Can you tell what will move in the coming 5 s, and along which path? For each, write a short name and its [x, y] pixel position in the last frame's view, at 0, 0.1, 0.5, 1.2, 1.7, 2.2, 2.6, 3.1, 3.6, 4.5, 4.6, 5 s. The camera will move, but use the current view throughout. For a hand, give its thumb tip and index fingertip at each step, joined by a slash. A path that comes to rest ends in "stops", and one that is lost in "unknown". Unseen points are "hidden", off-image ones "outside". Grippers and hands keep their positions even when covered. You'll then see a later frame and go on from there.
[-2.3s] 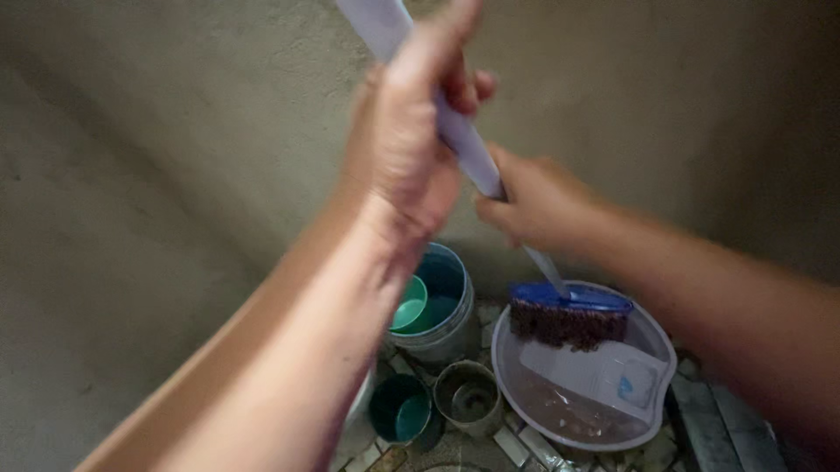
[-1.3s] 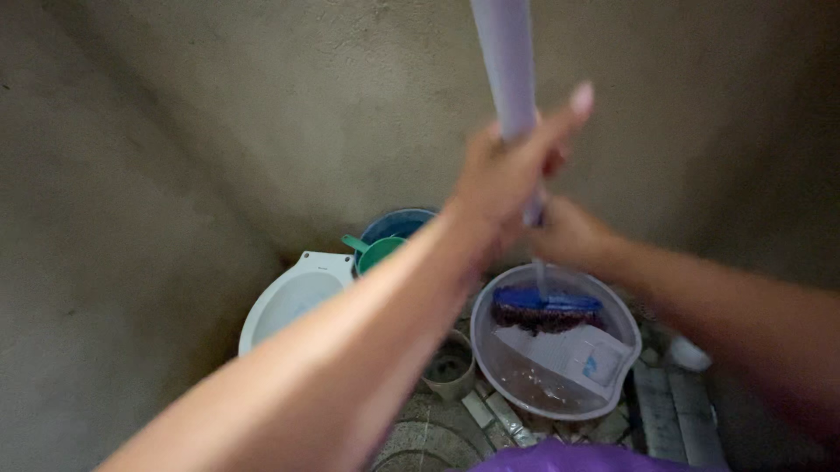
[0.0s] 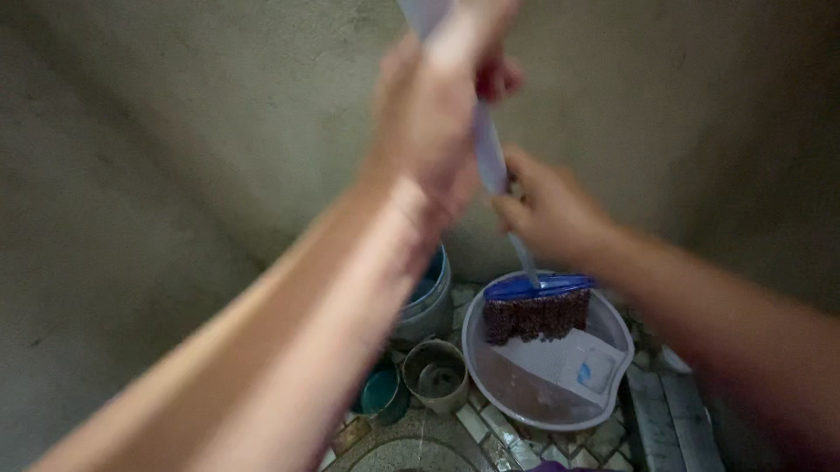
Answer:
mop with white and blue handle: [512, 229] [512, 239] [541, 255] [545, 240] [551, 244] [503, 233] [527, 274] [542, 271] [545, 261] [538, 281] [535, 297] [524, 296]
left hand: [496, 13]/[487, 67] [514, 74]/[499, 117] [600, 164]/[567, 203] [582, 89]/[550, 127] [639, 107]/[589, 162] outside [569, 174]/[561, 152] [677, 147]/[666, 105] [665, 80]/[631, 43] [659, 39]/[637, 65] [630, 116]/[610, 134] [600, 102]/[577, 155]
right hand: [495, 204]/[491, 172] [500, 225]/[496, 192] [513, 261]/[515, 251] [513, 233]/[518, 218] [522, 229]/[530, 210] [469, 183]/[472, 150] [518, 261]/[528, 254] [560, 236]/[556, 213] [561, 231]/[546, 213] [532, 226]/[523, 210] [531, 261]/[523, 241] [521, 277]/[519, 266]

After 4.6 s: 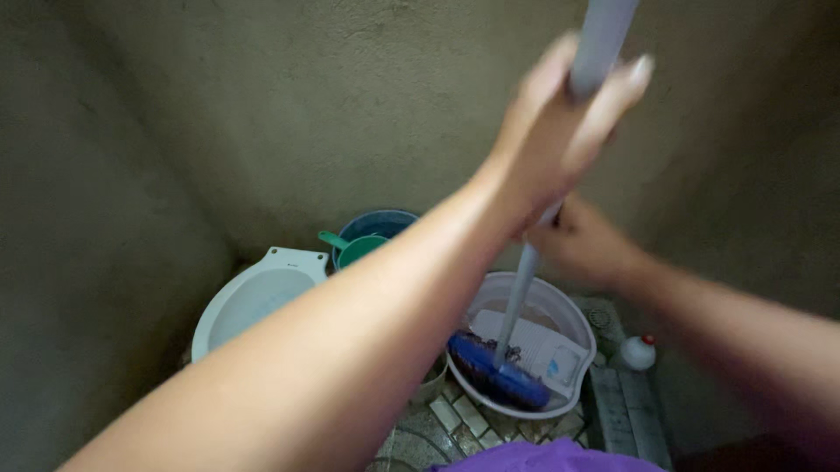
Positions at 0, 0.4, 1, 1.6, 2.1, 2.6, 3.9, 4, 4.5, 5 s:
mop with white and blue handle: [529, 260] [518, 259] [529, 301] [549, 262] [630, 302] outside outside outside outside outside
left hand: [637, 81]/[615, 101] [612, 69]/[583, 121] [637, 170]/[602, 208] outside/[657, 36] outside/[745, 51] [617, 138]/[545, 233] [381, 465]/[369, 463] [373, 452]/[362, 449] [414, 462]/outside [440, 465]/outside
right hand: [522, 233]/[514, 216] [512, 247]/[509, 240] [524, 282]/[520, 266] [545, 202]/[530, 197] [681, 101]/[643, 126] [479, 344]/[459, 299] unknown

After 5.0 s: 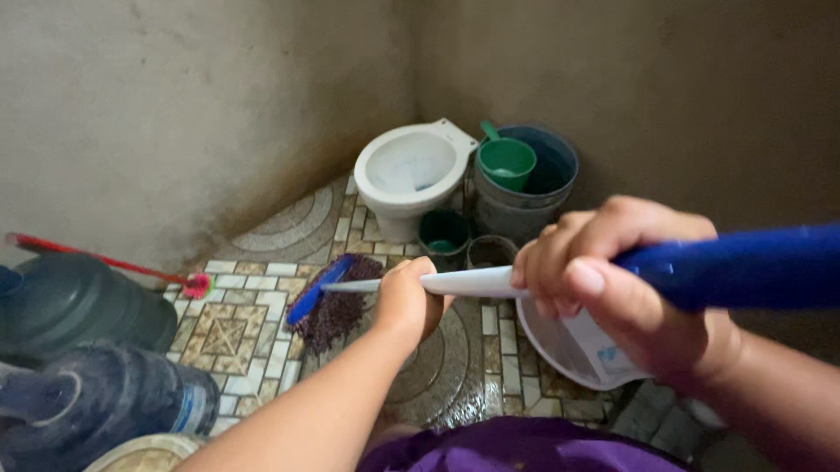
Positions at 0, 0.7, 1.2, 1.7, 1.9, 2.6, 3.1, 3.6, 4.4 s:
mop with white and blue handle: [420, 283] [307, 245] [304, 239] [441, 331] [461, 344] [287, 234] [371, 271] [418, 329] [313, 226]
left hand: [454, 281]/[431, 288] [335, 268]/[337, 260] [344, 260]/[342, 254] [467, 344]/[457, 332] [502, 368]/[490, 352] [341, 267]/[331, 239] [413, 295]/[400, 282] [463, 349]/[457, 337] [366, 254]/[353, 234]
right hand: [585, 269]/[588, 285] [326, 243]/[333, 248] [338, 240]/[347, 250] [640, 383]/[635, 400] [674, 417]/[657, 429] [332, 245]/[339, 251] [466, 277]/[470, 289] [586, 391]/[579, 399] [358, 229]/[364, 231]

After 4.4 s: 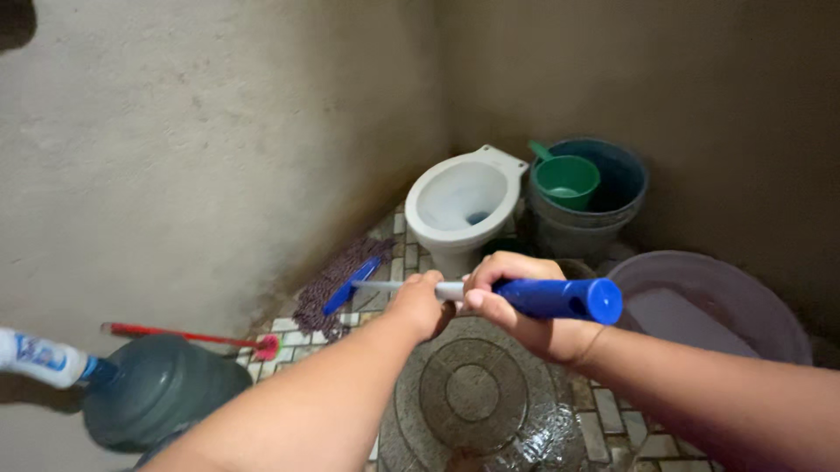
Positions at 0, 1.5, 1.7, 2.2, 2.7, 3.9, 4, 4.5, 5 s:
mop with white and blue handle: [413, 288] [400, 298] [412, 317] [590, 373] [548, 367] [607, 394] [610, 394] [473, 325] [452, 328]
left hand: [460, 306]/[442, 284] [438, 317]/[435, 302] [447, 329]/[441, 320] [644, 362]/[629, 352] [570, 367]/[561, 360] [694, 396]/[675, 373] [688, 405]/[662, 391] [517, 337]/[510, 333] [485, 345]/[486, 337]
right hand: [480, 300]/[485, 301] [456, 340]/[463, 338] [481, 360]/[487, 359] outside outside outside outside [625, 372]/[613, 386] [581, 407]/[581, 410]

